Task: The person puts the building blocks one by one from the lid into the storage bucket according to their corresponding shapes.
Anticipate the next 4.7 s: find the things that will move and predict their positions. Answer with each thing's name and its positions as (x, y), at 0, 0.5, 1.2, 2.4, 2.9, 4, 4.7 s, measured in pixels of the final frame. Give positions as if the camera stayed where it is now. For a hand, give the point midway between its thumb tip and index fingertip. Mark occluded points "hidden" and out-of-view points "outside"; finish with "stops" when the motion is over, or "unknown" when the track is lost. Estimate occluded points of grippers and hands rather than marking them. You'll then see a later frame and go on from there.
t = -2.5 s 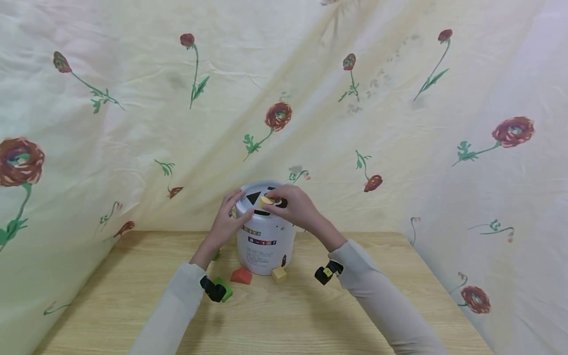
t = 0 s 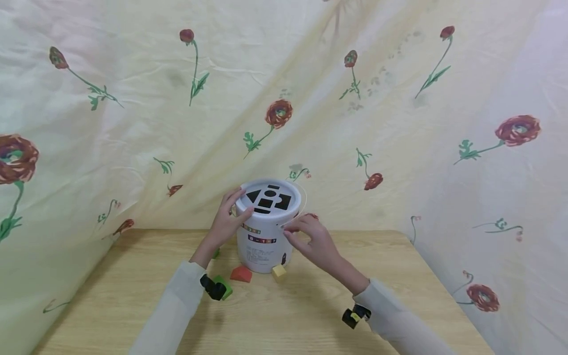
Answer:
yellow wooden cube: (279, 272) (279, 272) (279, 271) (282, 275) (279, 268) (276, 209) (271, 196)
right hand: (294, 233) (291, 270) (290, 276) (294, 277) (291, 269) (289, 212) (283, 196)

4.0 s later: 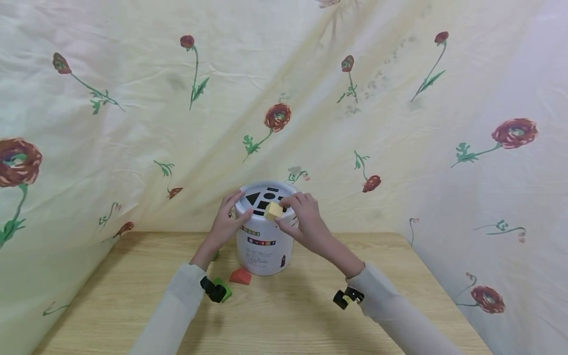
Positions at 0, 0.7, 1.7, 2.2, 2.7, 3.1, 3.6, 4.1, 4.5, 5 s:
yellow wooden cube: (273, 211) (269, 198) hidden hidden hidden hidden hidden hidden hidden hidden
right hand: (287, 214) (282, 198) (279, 201) (279, 201) (282, 200) (279, 212) (262, 251) (246, 274) (236, 289) (234, 297)

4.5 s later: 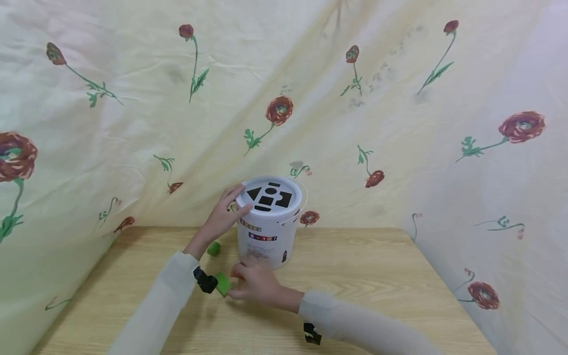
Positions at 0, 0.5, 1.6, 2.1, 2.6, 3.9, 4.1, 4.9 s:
green rectangular block: (223, 284) (223, 284) (226, 289) (230, 288) (243, 283) (287, 177) (285, 175) (282, 179)
right hand: (238, 285) (236, 292) (244, 292) (245, 286) (254, 279) (300, 176) (298, 175) (293, 178)

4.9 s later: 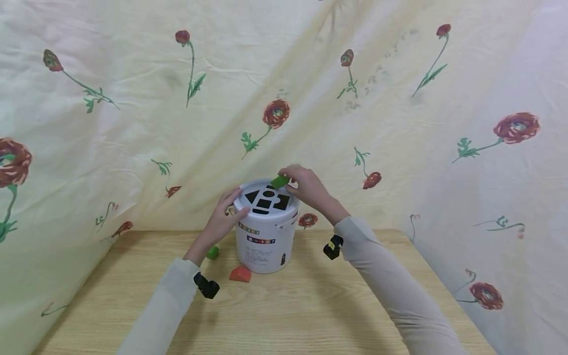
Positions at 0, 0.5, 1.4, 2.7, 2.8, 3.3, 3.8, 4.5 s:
right hand: (291, 181) (288, 180) (288, 179) (290, 192) (288, 196) (274, 237) (256, 277) (249, 280)

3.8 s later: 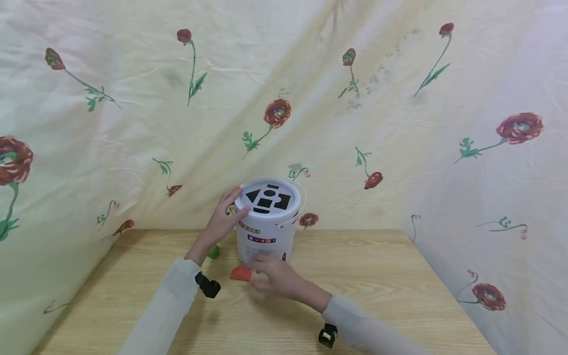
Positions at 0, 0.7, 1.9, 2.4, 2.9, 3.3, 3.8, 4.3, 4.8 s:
red triangular block: (240, 273) (241, 275) (246, 286) (247, 289) (247, 291) (246, 295) (245, 299) (254, 298) (256, 299)
right hand: (256, 276) (250, 279) (252, 288) (252, 291) (252, 293) (251, 299) (251, 301) (256, 302) (264, 301)

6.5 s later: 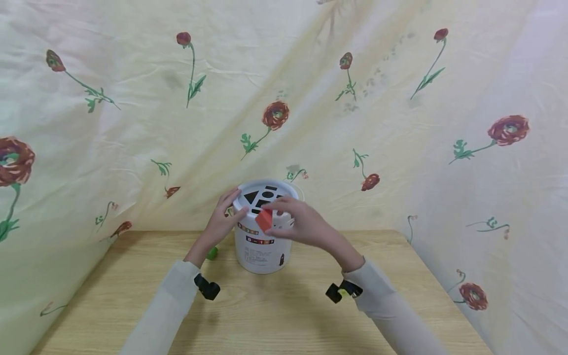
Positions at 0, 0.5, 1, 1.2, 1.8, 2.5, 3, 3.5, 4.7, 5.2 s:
red triangular block: (264, 220) (262, 187) (256, 190) (255, 191) (252, 193) (251, 194) hidden hidden hidden hidden
right hand: (274, 222) (271, 187) (264, 190) (262, 191) (261, 193) (260, 194) (261, 195) (264, 194) (262, 228) (237, 262)

